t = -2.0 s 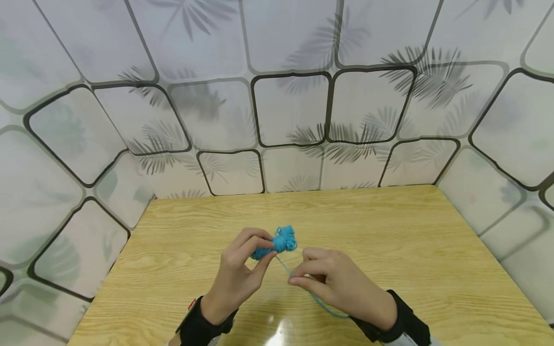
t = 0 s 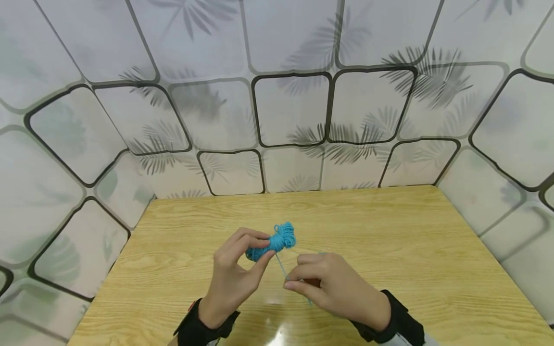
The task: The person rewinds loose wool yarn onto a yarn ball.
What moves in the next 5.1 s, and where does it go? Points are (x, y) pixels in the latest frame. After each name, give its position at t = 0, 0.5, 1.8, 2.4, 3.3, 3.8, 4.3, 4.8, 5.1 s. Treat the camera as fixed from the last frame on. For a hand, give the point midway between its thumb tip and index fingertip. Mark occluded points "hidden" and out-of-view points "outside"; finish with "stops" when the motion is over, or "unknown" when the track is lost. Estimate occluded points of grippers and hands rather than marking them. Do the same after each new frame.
blue yarn ball: (272, 243) (274, 254) (279, 254) (273, 241) (275, 263) (292, 301) (294, 291) (267, 229) (281, 257)
left hand: (272, 252) (277, 260) (271, 259) (273, 247) (276, 267) (291, 304) (286, 295) (269, 235) (284, 263)
right hand: (286, 288) (296, 279) (284, 275) (292, 281) (309, 257) (315, 223) (305, 230) (283, 285) (297, 271)

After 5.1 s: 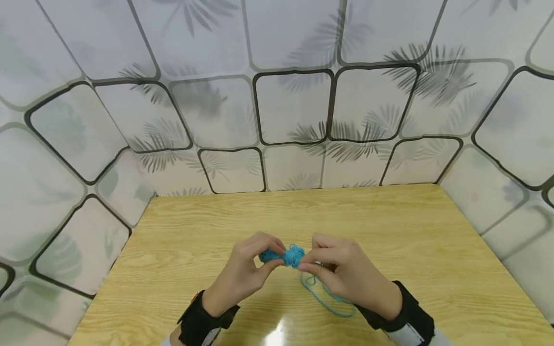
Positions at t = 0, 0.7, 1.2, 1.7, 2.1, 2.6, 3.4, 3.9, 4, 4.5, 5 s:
blue yarn ball: (282, 256) (292, 292) (267, 240) (274, 244) (282, 267) (293, 307) (271, 242) (273, 244) (276, 251) (288, 302) (282, 264)
left hand: (285, 261) (282, 293) (259, 246) (276, 248) (283, 271) (283, 303) (270, 252) (274, 254) (277, 258) (289, 301) (274, 267)
right hand: (298, 270) (297, 254) (288, 268) (298, 277) (305, 267) (299, 258) (284, 289) (294, 289) (295, 287) (305, 255) (295, 263)

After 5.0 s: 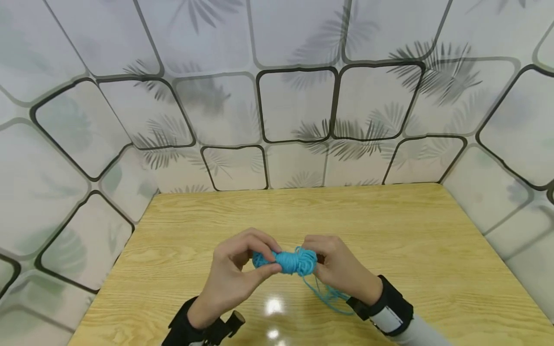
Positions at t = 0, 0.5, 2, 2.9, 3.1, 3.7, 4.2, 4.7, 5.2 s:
blue yarn ball: (285, 261) (276, 239) (286, 255) (287, 282) (294, 302) (267, 230) (268, 231) (280, 272) (289, 301)
left hand: (277, 265) (276, 247) (281, 264) (288, 284) (289, 301) (259, 238) (269, 237) (282, 276) (282, 305)
right hand: (298, 261) (288, 284) (287, 274) (301, 256) (301, 252) (284, 283) (288, 296) (305, 269) (299, 256)

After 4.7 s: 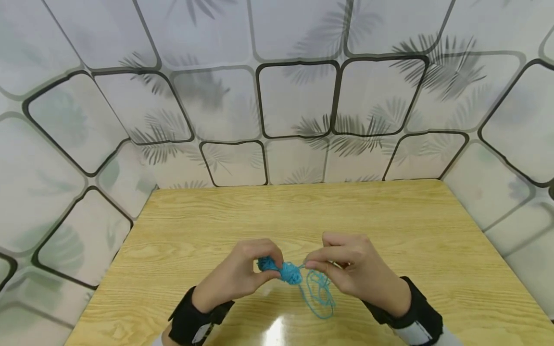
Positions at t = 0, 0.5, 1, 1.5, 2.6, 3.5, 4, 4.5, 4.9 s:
blue yarn ball: (280, 270) (289, 300) (279, 244) (270, 233) (300, 304) (279, 246) (298, 295) (294, 267) (265, 223)
left hand: (282, 274) (282, 303) (276, 254) (269, 241) (294, 310) (280, 252) (299, 300) (285, 272) (261, 229)
right hand: (306, 267) (299, 254) (284, 283) (296, 286) (303, 248) (296, 283) (308, 246) (297, 256) (293, 270)

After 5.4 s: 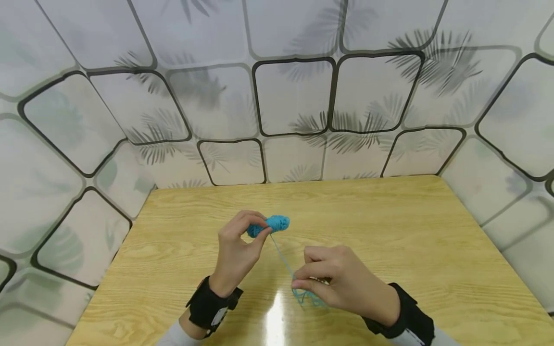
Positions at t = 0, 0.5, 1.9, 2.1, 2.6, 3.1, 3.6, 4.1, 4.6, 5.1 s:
blue yarn ball: (268, 226) (286, 271) (275, 231) (280, 242) (289, 280) (286, 258) (275, 229) (266, 228) (282, 269) (294, 308)
left hand: (270, 230) (290, 273) (275, 236) (282, 245) (290, 281) (271, 255) (269, 231) (268, 230) (283, 269) (280, 298)
right hand: (293, 286) (310, 255) (290, 277) (296, 269) (311, 246) (298, 254) (289, 274) (296, 281) (320, 237) (313, 229)

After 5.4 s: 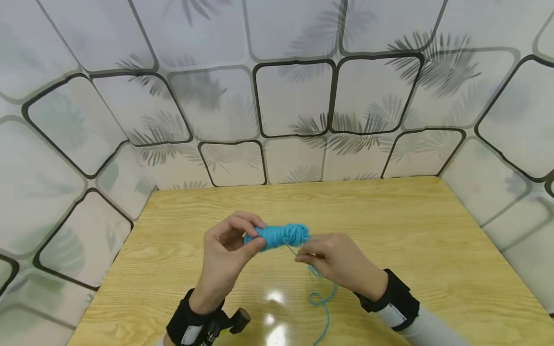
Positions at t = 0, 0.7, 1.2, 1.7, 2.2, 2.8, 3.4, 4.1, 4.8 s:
blue yarn ball: (277, 236) (281, 241) (291, 294) (286, 258) (274, 221) (294, 285) (288, 239) (272, 225) (294, 285)
left hand: (261, 240) (281, 245) (290, 294) (272, 261) (272, 227) (295, 283) (281, 243) (275, 231) (292, 284)
right hand: (298, 259) (303, 273) (317, 235) (296, 250) (289, 270) (311, 245) (294, 251) (299, 268) (311, 223)

